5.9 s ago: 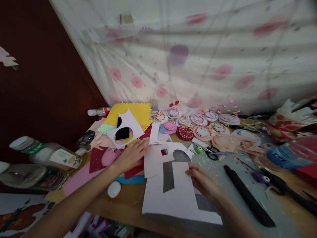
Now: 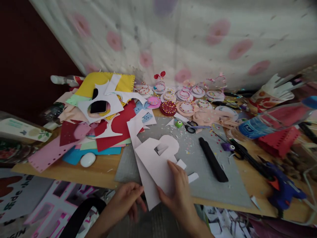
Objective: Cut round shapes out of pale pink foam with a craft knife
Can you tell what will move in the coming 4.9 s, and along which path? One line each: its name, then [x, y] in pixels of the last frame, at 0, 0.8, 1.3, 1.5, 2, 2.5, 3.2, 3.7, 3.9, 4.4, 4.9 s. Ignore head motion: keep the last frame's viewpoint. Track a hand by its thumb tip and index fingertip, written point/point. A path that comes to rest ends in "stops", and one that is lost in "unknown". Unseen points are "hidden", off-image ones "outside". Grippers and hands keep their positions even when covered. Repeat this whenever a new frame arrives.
pale pink foam piece with comb-like notches: [158, 164] [193, 152] [183, 149] [202, 151] [181, 154] [168, 166] [170, 161] [171, 160] [170, 158] [169, 155] [169, 155]
large pale pink foam offcut with long arm: [140, 162] [99, 147] [117, 124] [113, 137] stops
pale pink foam circle: hidden [166, 145] [166, 145] [170, 145] [171, 174] hidden hidden hidden hidden hidden hidden
black marker with green end: [253, 161] [253, 161] [253, 161] [253, 161] [253, 161] [253, 161] [253, 161] [253, 161] [253, 161] [253, 159] [240, 167]
long flat black craft knife: [213, 159] [213, 159] [213, 159] [213, 159] [213, 159] [210, 155] [210, 154] [210, 155] [205, 155] stops
left hand: [147, 184]/[145, 196] [97, 149]/[96, 142] [130, 141]/[128, 132] [170, 156]/[166, 134] [167, 189]/[166, 154] [165, 194]/[174, 177] [167, 180]/[172, 172] [168, 181]/[173, 170] [164, 175]/[172, 167] [160, 173]/[171, 165] [159, 172]/[169, 165]
right hand: [162, 184]/[169, 162] [194, 175]/[207, 156] [185, 170]/[197, 153] [198, 172]/[220, 156] [182, 178]/[197, 159] [215, 175]/[215, 166] [222, 164]/[221, 159] [220, 163]/[219, 164] [212, 165]/[211, 165] [259, 166]/[257, 163] [245, 159]/[244, 155]

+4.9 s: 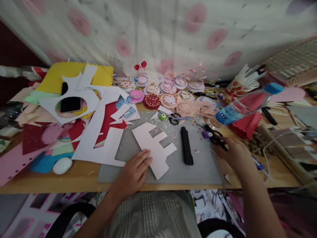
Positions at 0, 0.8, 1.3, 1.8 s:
black marker with green end: [216, 152] [176, 189] [196, 225] [195, 215]
left hand: [144, 168]/[154, 159] [157, 201]/[151, 190] outside/[145, 216] [153, 236]/[144, 216]
right hand: [220, 145]/[220, 141] [164, 176]/[168, 187] [185, 208]/[182, 212] [172, 193]/[180, 208]

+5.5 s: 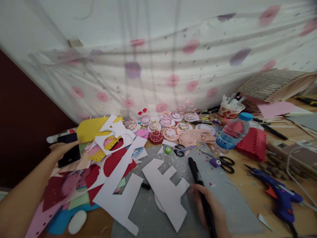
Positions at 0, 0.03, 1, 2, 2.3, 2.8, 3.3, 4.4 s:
black marker with green end: [203, 197] [203, 197] [139, 160] [101, 154] [102, 148] [191, 174] hidden hidden
right hand: [195, 191]/[191, 188] [195, 191]/[191, 189] [132, 165]/[131, 149] [94, 167]/[103, 146] [94, 157]/[104, 140] [175, 161]/[179, 163] unknown

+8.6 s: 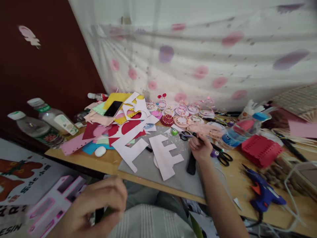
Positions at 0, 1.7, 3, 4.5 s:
pale pink foam piece with comb-like notches: [164, 156] [146, 124] [168, 158] [165, 155]
pale pink foam circle: [156, 162] [162, 145] hidden [146, 125]
black marker with green end: [204, 141] [170, 164] [176, 170] [186, 156]
left hand: [127, 192]/[126, 205] [129, 121]/[133, 120] [161, 172]/[168, 167] [163, 131]/[167, 135]
right hand: [199, 135]/[201, 138] [160, 167]/[166, 156] [167, 174]/[170, 161] [178, 151]/[180, 147]

